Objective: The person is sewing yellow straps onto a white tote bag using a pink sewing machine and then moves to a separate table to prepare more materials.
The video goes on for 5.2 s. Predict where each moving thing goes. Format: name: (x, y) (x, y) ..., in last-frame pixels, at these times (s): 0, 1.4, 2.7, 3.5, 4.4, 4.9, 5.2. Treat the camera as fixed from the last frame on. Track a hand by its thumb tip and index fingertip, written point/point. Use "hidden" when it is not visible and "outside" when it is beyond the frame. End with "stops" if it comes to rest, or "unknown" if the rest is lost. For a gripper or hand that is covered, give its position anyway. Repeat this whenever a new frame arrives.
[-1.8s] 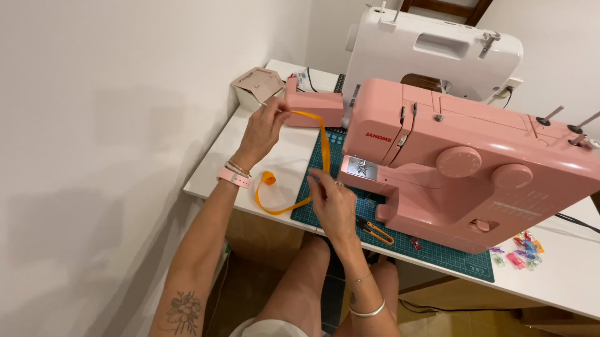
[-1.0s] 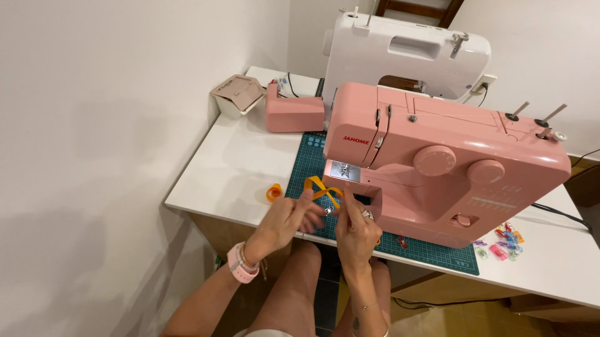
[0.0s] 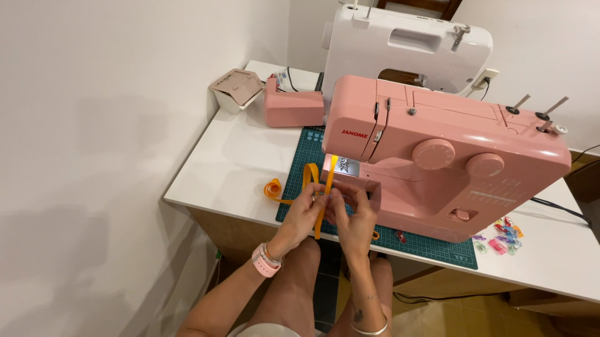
yellow fabric strap: (324, 198) (327, 236) (332, 237) stops
left hand: (328, 196)/(336, 191) (325, 182)/(344, 174) stops
right hand: (331, 191)/(335, 183) (339, 184)/(339, 182) (371, 163)/(372, 165) (340, 208)/(343, 195) (340, 204)/(341, 192) (338, 204)/(341, 192) (336, 206)/(339, 194)

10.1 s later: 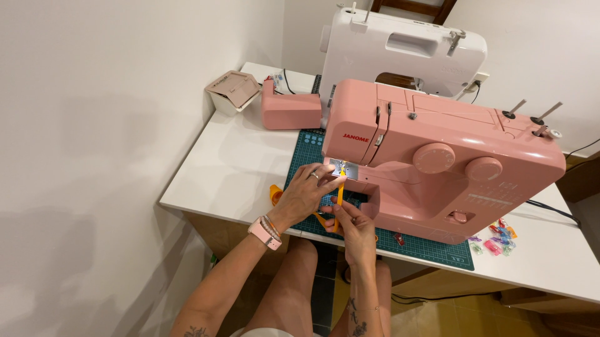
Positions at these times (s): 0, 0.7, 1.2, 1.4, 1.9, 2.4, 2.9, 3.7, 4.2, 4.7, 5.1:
yellow fabric strap: (336, 227) (335, 225) (335, 225) (335, 225) (335, 222) (335, 217) (334, 223) (338, 208) (339, 200) stops

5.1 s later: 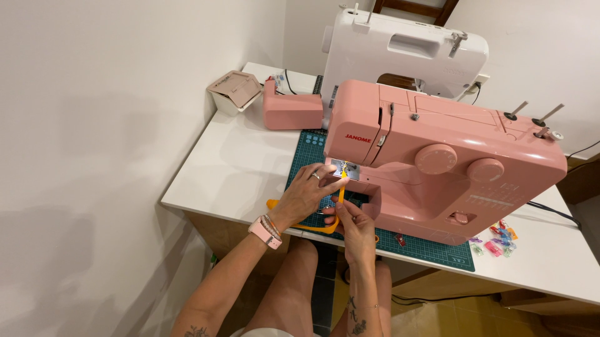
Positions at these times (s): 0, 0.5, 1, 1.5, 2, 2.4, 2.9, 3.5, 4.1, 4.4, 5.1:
left hand: (327, 185)/(350, 182) (326, 185)/(350, 182) (326, 183)/(340, 179) (338, 174)/(345, 185) (343, 178)/(347, 187) (343, 179)/(348, 186) (345, 181)/(348, 187) stops
right hand: (338, 205)/(332, 197) (341, 201)/(333, 196) (341, 200)/(332, 195) (380, 159)/(377, 148) (380, 175)/(379, 201) (591, 129)/(543, 173) (578, 137)/(537, 163) (385, 158)/(385, 170) (461, 218)/(460, 218) (456, 217)/(456, 216) (539, 220)/(528, 215)

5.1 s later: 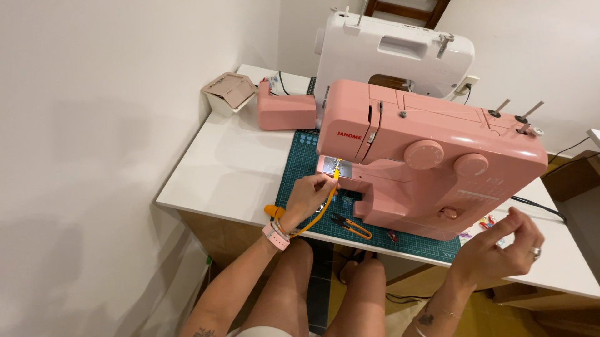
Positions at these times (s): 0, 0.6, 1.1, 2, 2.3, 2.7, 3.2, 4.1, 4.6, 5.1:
yellow fabric strap: (329, 198) (328, 199) (328, 200) (296, 199) (298, 189) (316, 119) (310, 129) (280, 161) (277, 164) (264, 152)
orange thread snips: (353, 227) (353, 227) (353, 227) (353, 227) (353, 227) (353, 227) (353, 227) (300, 187) (296, 178) hidden
left hand: (339, 182)/(340, 189) (336, 180)/(340, 187) (340, 176)/(339, 187) (323, 161)/(315, 165) (316, 152)/(319, 147) (324, 138)/(323, 142) (316, 140)/(316, 141) (291, 165)/(296, 162) (290, 166)/(295, 162) (264, 156)/(267, 148)
right hand: (520, 216)/(511, 212) (549, 134)/(522, 166) (368, 159)/(361, 157) (355, 170)/(356, 177) (362, 169)/(364, 174) (342, 162)/(364, 166) (345, 160)/(354, 166) (298, 193)/(299, 182) (295, 182)/(297, 172) (344, 211)/(339, 202)

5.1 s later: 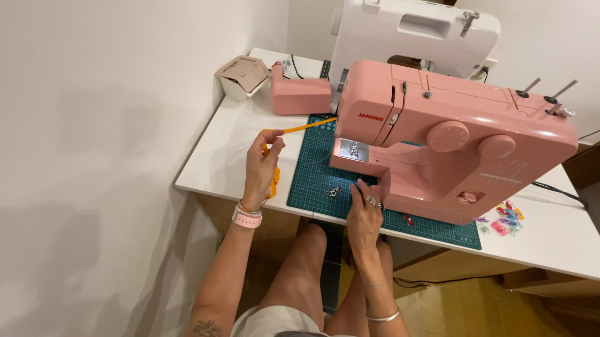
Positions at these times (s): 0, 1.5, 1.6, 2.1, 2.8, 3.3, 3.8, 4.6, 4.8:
yellow fabric strap: (279, 134) outside outside hidden hidden hidden hidden hidden hidden
left hand: (279, 138)/(282, 130) outside outside unknown
right hand: (358, 194)/(352, 185) outside outside unknown

